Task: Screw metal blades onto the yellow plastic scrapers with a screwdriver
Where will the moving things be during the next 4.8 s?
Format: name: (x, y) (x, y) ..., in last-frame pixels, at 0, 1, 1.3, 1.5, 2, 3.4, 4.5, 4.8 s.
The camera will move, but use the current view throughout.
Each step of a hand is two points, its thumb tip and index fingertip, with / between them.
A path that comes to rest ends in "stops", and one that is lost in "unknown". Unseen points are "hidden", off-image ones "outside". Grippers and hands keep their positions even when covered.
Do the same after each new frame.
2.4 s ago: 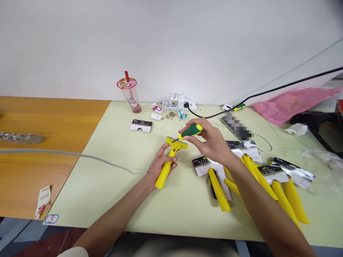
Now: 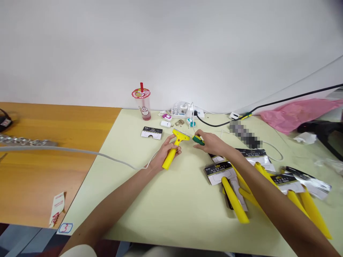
green and yellow screwdriver: (198, 139) (197, 134) (195, 135) (196, 133) (238, 112) (198, 128) stops
right hand: (195, 146)/(195, 138) (192, 139)/(193, 131) (190, 140)/(191, 131) (189, 140)/(192, 130) (227, 106)/(242, 94) (195, 132)/(193, 123) (195, 131)/(192, 118) (193, 133)/(191, 123)

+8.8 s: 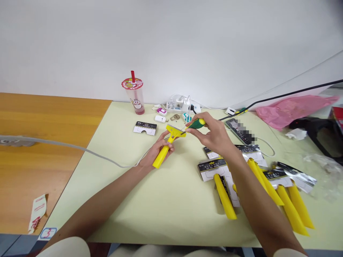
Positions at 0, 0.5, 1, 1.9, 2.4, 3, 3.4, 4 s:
yellow plastic scraper: (167, 145) (166, 144) (142, 164) (127, 171) (149, 132) (186, 104) (185, 133) (194, 153)
green and yellow screwdriver: (195, 125) (191, 124) (160, 110) (183, 118) (209, 140) (219, 156) (220, 157) (216, 164)
black and white packaging card: (145, 128) (145, 128) (145, 128) (162, 113) (186, 135) (195, 150) (188, 167) (190, 153)
left hand: (170, 144)/(170, 131) (169, 142)/(168, 129) (145, 159)/(139, 144) (129, 167)/(122, 146) (158, 120)/(143, 105) (197, 90)/(182, 86) (191, 124)/(186, 113) (201, 149)/(196, 117)
right hand: (186, 131)/(192, 122) (185, 127)/(185, 119) (155, 119)/(161, 113) (177, 122)/(177, 113) (202, 144)/(203, 138) (211, 157)/(213, 153) (207, 159)/(211, 152) (223, 167)/(216, 167)

